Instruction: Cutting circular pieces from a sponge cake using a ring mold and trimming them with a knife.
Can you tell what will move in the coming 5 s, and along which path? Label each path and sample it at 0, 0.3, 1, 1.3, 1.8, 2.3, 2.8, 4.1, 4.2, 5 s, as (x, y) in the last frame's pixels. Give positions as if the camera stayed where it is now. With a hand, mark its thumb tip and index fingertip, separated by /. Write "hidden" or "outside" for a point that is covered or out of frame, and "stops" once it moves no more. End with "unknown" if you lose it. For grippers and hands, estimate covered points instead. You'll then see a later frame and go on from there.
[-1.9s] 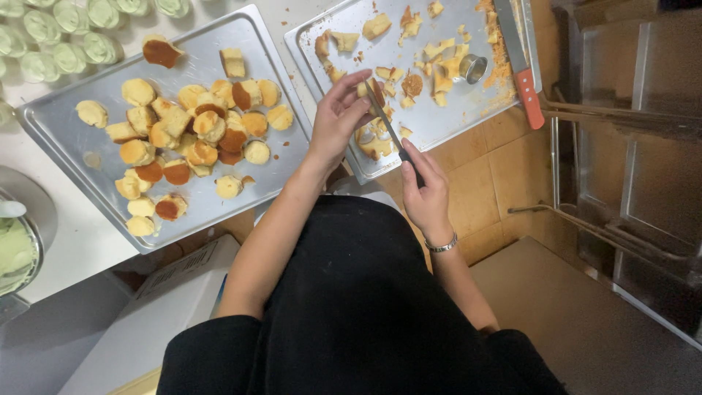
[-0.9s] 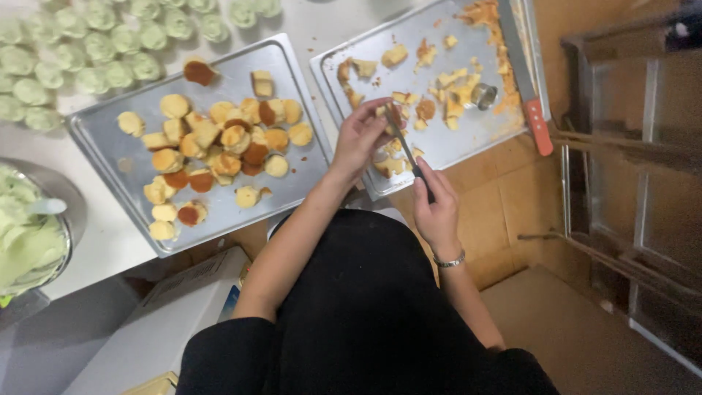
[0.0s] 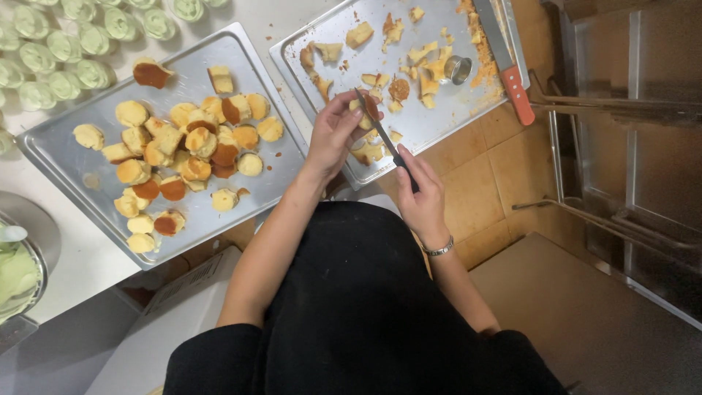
black-handled knife: (385, 137) (384, 133) (394, 136) (396, 131) (398, 123) (281, 142) (158, 205) (101, 229) (103, 230) (96, 231)
round sponge cake piece: (361, 108) (367, 112) (376, 120) (382, 123) (356, 112) (245, 131) (113, 190) (63, 220) (59, 222) (45, 227)
left hand: (359, 110)/(366, 95) (368, 119)/(375, 103) (378, 125)/(385, 106) (381, 126)/(391, 112) (344, 110)/(355, 95) (230, 135)/(241, 108) (117, 203)/(104, 177) (65, 227)/(53, 210) (63, 230)/(52, 212) (48, 235)/(38, 216)
right hand: (400, 168)/(401, 147) (397, 164)/(398, 142) (403, 164)/(402, 143) (401, 152)/(399, 133) (410, 147)/(399, 135) (304, 166)/(294, 145) (185, 221)/(169, 203) (130, 246)/(117, 230) (130, 245)/(117, 230) (122, 247)/(112, 231)

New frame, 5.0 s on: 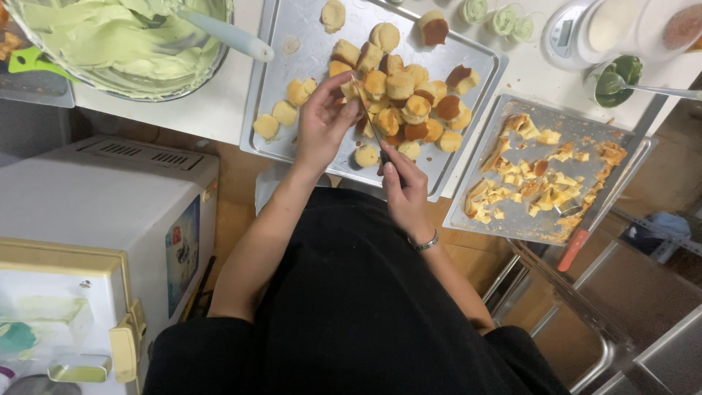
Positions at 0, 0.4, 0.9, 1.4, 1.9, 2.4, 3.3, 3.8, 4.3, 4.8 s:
black-handled knife: (375, 129) (373, 130) (370, 133) (369, 118) (377, 121) (492, 162) (591, 202) (515, 136) (436, 98) (448, 109)
round sponge cake piece: (353, 90) (354, 92) (350, 93) (357, 101) (363, 103) (469, 145) (506, 187) (436, 156) (376, 142) (331, 104)
left hand: (357, 101)/(353, 73) (357, 103)/(354, 78) (349, 99)/(348, 76) (358, 107)/(357, 86) (365, 108)/(368, 89) (493, 152)/(497, 144) (536, 200)/(536, 190) (455, 168)/(456, 158) (378, 146)/(379, 135) (350, 83)/(332, 44)
right hand: (385, 164)/(383, 142) (384, 161)/(382, 139) (376, 156)/(376, 134) (377, 148)/(376, 127) (384, 154)/(391, 129) (485, 192)/(513, 173) (541, 213)/(552, 203) (465, 171)/(476, 150) (398, 139)/(401, 123) (419, 141)/(417, 130)

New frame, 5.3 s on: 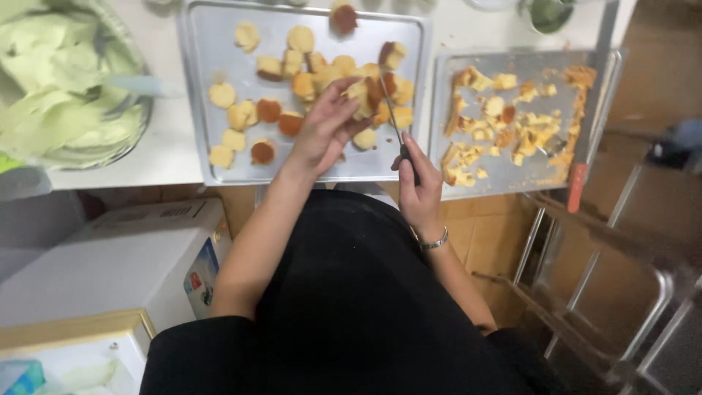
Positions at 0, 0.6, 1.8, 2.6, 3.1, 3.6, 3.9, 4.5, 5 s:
black-handled knife: (397, 129) (547, 187) (577, 191) (579, 192) (577, 189) (551, 176) (508, 182) (350, 166) (339, 157)
round sponge cake piece: (363, 97) (496, 141) (504, 153) (504, 155) (501, 162) (486, 149) (446, 127) (323, 116) (327, 113)
left hand: (354, 102)/(358, 75) (546, 155)/(556, 135) (570, 167)/(576, 151) (571, 168)/(573, 154) (565, 179)/(561, 163) (535, 164)/(539, 146) (490, 152)/(492, 126) (316, 139)/(308, 114) (309, 129)/(304, 105)
right hand: (403, 161)/(407, 134) (543, 214)/(557, 195) (571, 219)/(584, 202) (574, 219)/(587, 202) (571, 213)/(582, 196) (548, 203)/(546, 188) (513, 201)/(515, 181) (363, 183)/(355, 164) (351, 177)/(345, 156)

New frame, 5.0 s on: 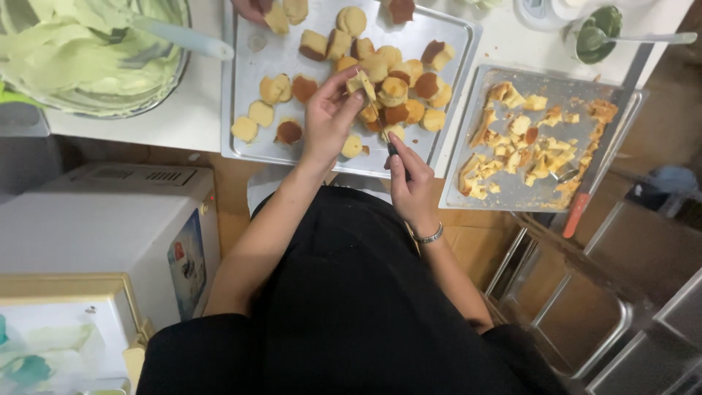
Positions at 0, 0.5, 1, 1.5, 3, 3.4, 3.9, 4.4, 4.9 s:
black-handled knife: (384, 132) (427, 124) (433, 128) (449, 129) (452, 142) (441, 134) (364, 128) (284, 106) (289, 107)
round sponge cake piece: (361, 88) (394, 89) (416, 95) (423, 97) (437, 94) (424, 97) (335, 93) (276, 101) (264, 97)
left hand: (360, 95)/(359, 68) (381, 84)/(389, 72) (403, 87)/(415, 76) (428, 104)/(426, 76) (440, 108)/(439, 77) (425, 113)/(424, 85) (337, 101)/(333, 76) (281, 109)/(278, 92) (261, 98)/(264, 84)
right hand: (392, 156)/(390, 133) (434, 164)/(431, 144) (440, 167)/(436, 146) (455, 164)/(451, 144) (458, 170)/(461, 149) (446, 156)/(447, 133) (380, 153)/(375, 132) (308, 135)/(302, 116) (309, 132)/(306, 120)

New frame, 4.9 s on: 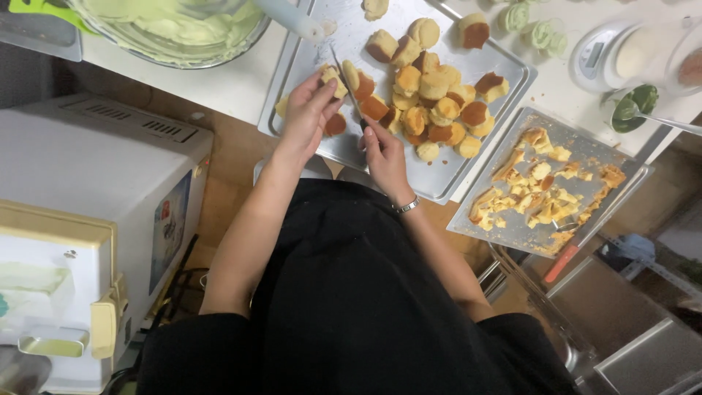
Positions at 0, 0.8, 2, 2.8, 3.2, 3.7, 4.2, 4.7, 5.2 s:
black-handled knife: (353, 99) (381, 125) (388, 101) (360, 96) (350, 90) (395, 87) (450, 99) (478, 149) (563, 234)
round sponge cake piece: (333, 81) (356, 78) (376, 83) (349, 77) (339, 68) (314, 64) (323, 26) stops
round sponge cake piece: (381, 45) (381, 45) (381, 45) (381, 45) (381, 45) (381, 45) (378, 44) (442, 93) (527, 171)
left hand: (332, 82)/(336, 68) (356, 86)/(355, 58) (379, 94)/(380, 71) (353, 85)/(358, 68) (341, 77)/(343, 56) (323, 62)/(316, 48) (376, 51)/(393, 25) (461, 98)/(476, 76) (577, 205)/(592, 181)
right hand: (366, 130)/(363, 116) (388, 148)/(387, 127) (400, 134)/(397, 113) (377, 128)/(371, 110) (362, 118)/(359, 104) (403, 119)/(396, 104) (448, 141)/(439, 127) (476, 179)/(483, 158) (553, 258)/(565, 244)

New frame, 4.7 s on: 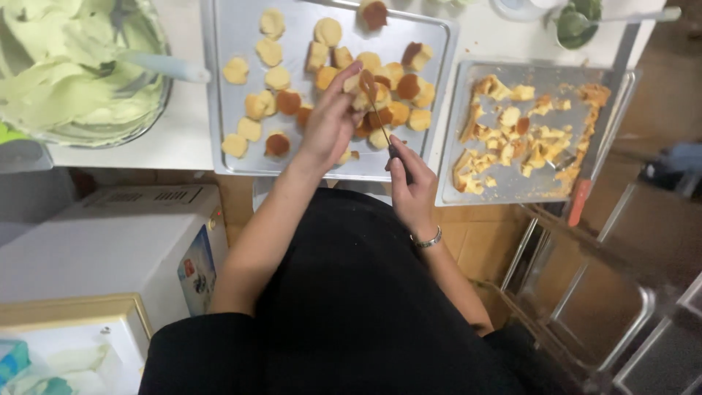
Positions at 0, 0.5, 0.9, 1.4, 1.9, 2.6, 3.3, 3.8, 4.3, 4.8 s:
black-handled knife: (384, 131) (516, 175) (559, 196) (576, 201) (585, 203) (583, 201) (578, 201) (567, 182) (492, 169) (360, 145)
round sponge cake piece: (361, 87) (527, 130) (583, 154) (599, 169) (595, 170) (589, 169) (580, 187) (557, 172) (486, 138) (335, 115)
left hand: (349, 92)/(359, 65) (513, 142)/(521, 113) (566, 163)/(574, 137) (584, 176)/(584, 152) (579, 178)/(580, 155) (575, 175)/(574, 155) (568, 191)/(568, 173) (543, 175)/(547, 156) (475, 150)/(477, 116) (339, 128)/(330, 95)
right hand: (393, 159)/(393, 136) (515, 202)/(522, 184) (553, 221)/(563, 205) (568, 224)/(579, 208) (578, 225)/(589, 210) (576, 227)/(587, 212) (574, 222)/(578, 207) (563, 205)/(550, 195) (499, 196)/(499, 176) (371, 164)/(365, 144)

